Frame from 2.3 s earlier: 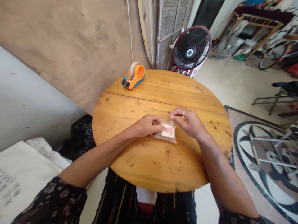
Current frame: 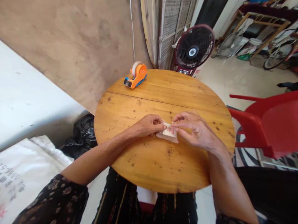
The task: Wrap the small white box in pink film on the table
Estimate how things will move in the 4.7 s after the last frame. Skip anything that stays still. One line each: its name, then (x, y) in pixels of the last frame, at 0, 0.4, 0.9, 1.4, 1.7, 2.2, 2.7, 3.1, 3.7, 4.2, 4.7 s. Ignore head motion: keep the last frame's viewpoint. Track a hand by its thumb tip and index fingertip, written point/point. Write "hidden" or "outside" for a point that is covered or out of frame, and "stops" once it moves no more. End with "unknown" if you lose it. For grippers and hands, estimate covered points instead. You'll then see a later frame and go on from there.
small white box: (169, 131) (168, 131) (166, 130) (168, 131) (170, 131) (170, 131) (170, 130) (170, 130) (170, 131) (170, 130) (165, 121)
pink bubble wrap film: (168, 134) (167, 134) (167, 134) (168, 134) (169, 134) (168, 133) (168, 133) (169, 133) (168, 133) (168, 132) (165, 123)
left hand: (167, 128)/(163, 129) (167, 127)/(163, 128) (168, 127)/(163, 129) (168, 127)/(163, 129) (166, 126)/(164, 127) (166, 128)/(166, 119) (167, 132)/(168, 125) (167, 132)/(169, 123) (166, 128)/(166, 119) (165, 141)/(172, 121) (160, 129)/(160, 108)
right hand: (177, 128)/(171, 130) (174, 131)/(169, 132) (173, 131)/(168, 131) (174, 130)/(170, 132) (183, 119)/(179, 119) (175, 139)/(171, 117) (172, 138)/(168, 127) (171, 139)/(167, 121) (174, 140)/(170, 119) (172, 139)/(169, 118) (173, 130)/(175, 109)

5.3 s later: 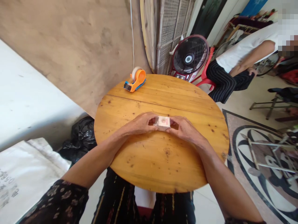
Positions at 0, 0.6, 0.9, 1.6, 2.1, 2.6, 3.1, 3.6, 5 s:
left hand: (157, 128)/(157, 125) (156, 127)/(160, 121) (157, 127)/(160, 123) (156, 127)/(161, 115) (154, 124)/(159, 111) (155, 124)/(160, 124) (152, 118)/(156, 111) (158, 127)/(161, 123) (154, 123)/(159, 120)
right hand: (168, 129)/(166, 124) (167, 130)/(165, 121) (166, 129)/(165, 124) (165, 131)/(166, 118) (168, 132)/(168, 116) (171, 128)/(166, 127) (175, 126)/(171, 113) (169, 128)/(166, 125) (169, 129)/(167, 121)

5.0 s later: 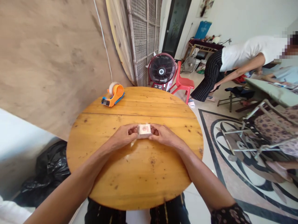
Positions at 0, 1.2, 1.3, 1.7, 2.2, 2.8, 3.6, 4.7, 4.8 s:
left hand: (135, 135)/(141, 130) (140, 134)/(142, 132) (140, 134)/(142, 133) (136, 131)/(136, 123) (136, 134)/(142, 126) (133, 132)/(137, 124) (137, 139)/(142, 132) (143, 140)/(142, 133) (143, 140)/(143, 132)
right hand: (150, 138)/(148, 130) (151, 136)/(149, 133) (150, 136)/(148, 134) (156, 132)/(151, 126) (153, 133)/(146, 128) (153, 131)/(149, 124) (147, 138)/(147, 128) (145, 141)/(144, 132) (146, 142)/(143, 130)

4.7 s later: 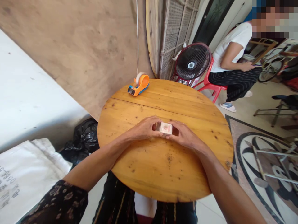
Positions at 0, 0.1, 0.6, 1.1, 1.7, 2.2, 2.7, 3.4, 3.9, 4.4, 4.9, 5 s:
small white box: (166, 129) (166, 129) (165, 128) (166, 130) (165, 129) (165, 129) (164, 129) (165, 130) (165, 131) (167, 133) stops
left hand: (165, 135)/(164, 128) (165, 135)/(164, 127) (163, 135)/(165, 125) (158, 133)/(162, 115) (161, 135)/(164, 116) (160, 135)/(164, 118) (161, 136)/(162, 122) (164, 133)/(162, 121) (166, 133)/(165, 119) (168, 140)/(169, 117) (167, 142)/(169, 116) (167, 144)/(169, 114)
right hand: (166, 136)/(165, 127) (166, 137)/(165, 125) (168, 135)/(165, 128) (183, 120)/(181, 119) (167, 135)/(168, 118) (169, 132)/(169, 122) (168, 130)/(165, 128) (168, 125)/(167, 127) (171, 122)/(169, 124) (179, 119)/(178, 121) (182, 114)/(179, 117) (181, 113)/(179, 116)

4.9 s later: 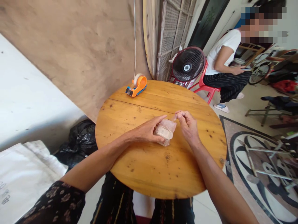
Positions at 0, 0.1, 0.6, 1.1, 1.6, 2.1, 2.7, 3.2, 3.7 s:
small white box: (163, 134) (164, 134) (162, 140) (162, 136) stops
pink bubble wrap film: (165, 131) (166, 131) (165, 130) (164, 130) (164, 130) (163, 128) (162, 126) (164, 128) (163, 133)
left hand: (165, 141)/(167, 116) (165, 142)/(167, 115) (165, 132)/(163, 112) (160, 126)/(161, 123) (160, 126)/(164, 126) (158, 125)/(163, 123) (156, 125)/(163, 123) (154, 124)/(161, 119) (154, 124)/(160, 122)
right hand: (179, 114)/(177, 117) (179, 113)/(176, 116) (174, 107)/(173, 109) (172, 108)/(171, 112) (171, 109)/(171, 113) (180, 105)/(179, 106) (165, 129)/(165, 130) (180, 134)/(178, 130) (179, 151)/(177, 148)

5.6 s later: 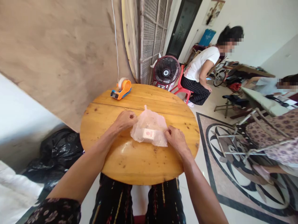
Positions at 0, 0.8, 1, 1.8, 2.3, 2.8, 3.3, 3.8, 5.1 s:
pink bubble wrap film: (150, 128) (147, 133) (148, 134) (150, 126) (148, 128) (145, 139) stops
right hand: (167, 131)/(166, 134) (160, 134)/(160, 126) (162, 131)/(160, 127) (161, 117)/(159, 119) (160, 117)/(163, 121) (160, 116)/(161, 119) stops

